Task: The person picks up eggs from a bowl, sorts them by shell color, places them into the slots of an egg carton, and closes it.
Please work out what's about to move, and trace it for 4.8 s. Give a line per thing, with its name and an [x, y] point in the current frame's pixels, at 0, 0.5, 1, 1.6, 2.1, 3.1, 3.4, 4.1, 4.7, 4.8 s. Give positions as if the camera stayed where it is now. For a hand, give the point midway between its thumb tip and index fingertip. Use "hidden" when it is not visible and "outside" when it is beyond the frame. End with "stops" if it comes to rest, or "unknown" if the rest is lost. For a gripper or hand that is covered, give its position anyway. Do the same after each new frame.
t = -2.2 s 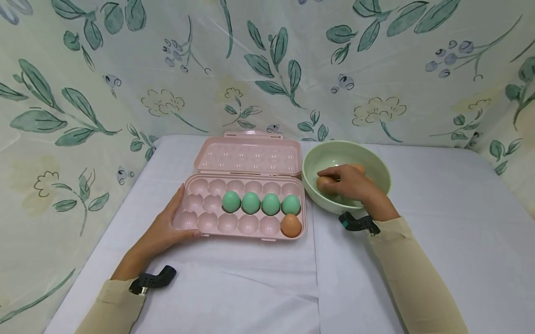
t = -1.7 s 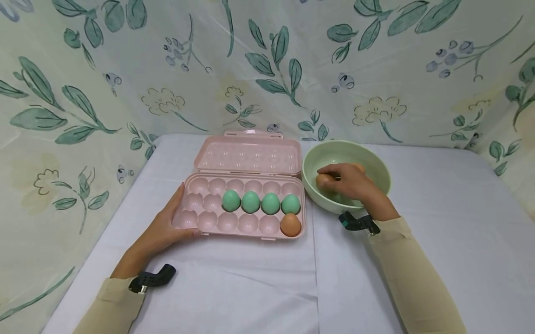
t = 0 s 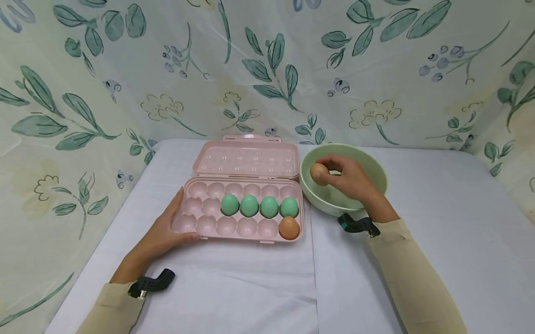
brown egg: [319, 173] [319, 172] [319, 173] [314, 172] [305, 178] [285, 195] [281, 198] [276, 207] [271, 214] [271, 215]
right hand: [320, 169] [320, 167] [319, 167] [313, 167] [305, 173] [286, 189] [282, 194] [275, 204] [272, 211] [272, 212]

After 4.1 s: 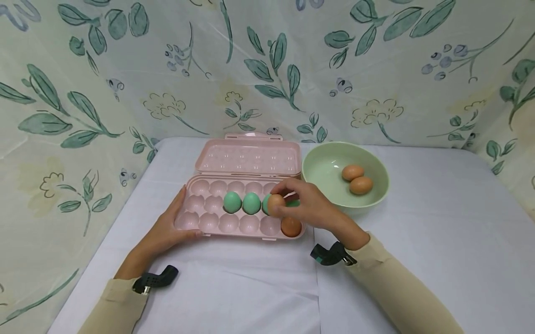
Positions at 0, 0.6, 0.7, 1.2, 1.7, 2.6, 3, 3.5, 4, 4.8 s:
brown egg: [277, 206] [272, 212] [272, 213] [273, 217] [272, 220] stops
right hand: [276, 203] [273, 210] [273, 210] [274, 215] [273, 217] [276, 215] [287, 202] [304, 191] [316, 183] [337, 178]

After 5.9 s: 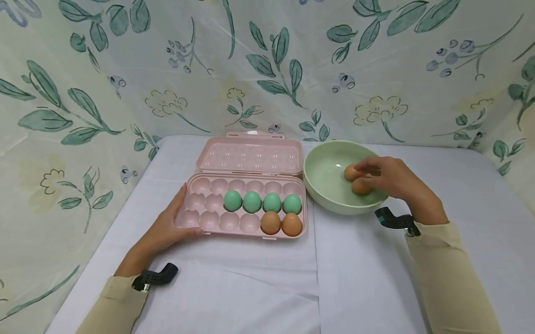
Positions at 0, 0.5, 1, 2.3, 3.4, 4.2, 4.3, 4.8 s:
brown egg: [362, 186] [361, 186] [360, 184] [355, 187] [341, 189] [334, 182] [333, 181] [328, 176]
right hand: [358, 175] [356, 181] [356, 182] [354, 183] [342, 184] [338, 176] [337, 176] [333, 171]

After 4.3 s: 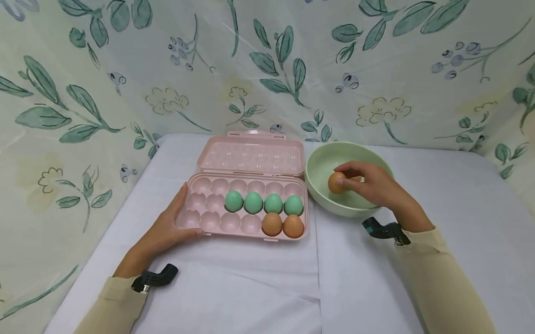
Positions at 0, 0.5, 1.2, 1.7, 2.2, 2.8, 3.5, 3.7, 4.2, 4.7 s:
brown egg: [337, 183] [331, 178] [306, 181] [281, 183] [265, 189] [257, 202] [251, 213] [250, 218] [249, 222] [249, 223]
right hand: [339, 177] [336, 173] [311, 177] [285, 178] [266, 183] [258, 198] [252, 211] [251, 214] [251, 219] [250, 220]

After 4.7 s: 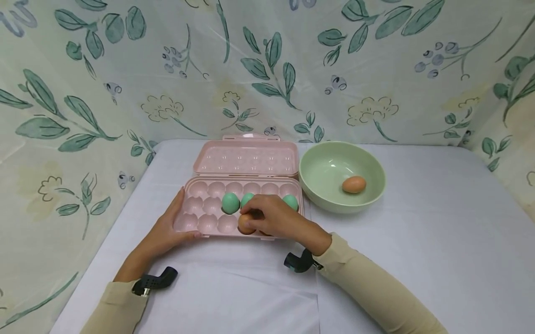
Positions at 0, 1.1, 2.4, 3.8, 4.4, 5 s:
right hand: [247, 220] [279, 187] [346, 168] [349, 179] [347, 183] [347, 184]

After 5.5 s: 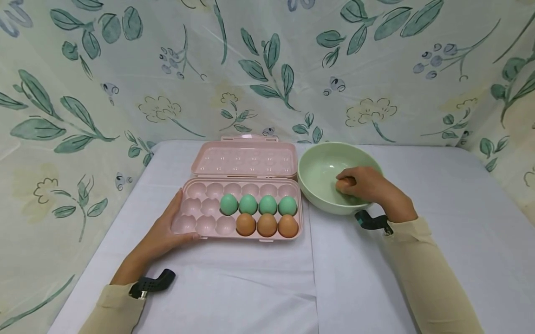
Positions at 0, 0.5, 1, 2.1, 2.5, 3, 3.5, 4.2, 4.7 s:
brown egg: [345, 186] [345, 184] [342, 180] [325, 169] [314, 171] [284, 185] [249, 191] [226, 199] [227, 202]
right hand: [346, 184] [344, 182] [343, 177] [325, 166] [315, 168] [283, 183] [247, 190] [225, 197] [226, 200]

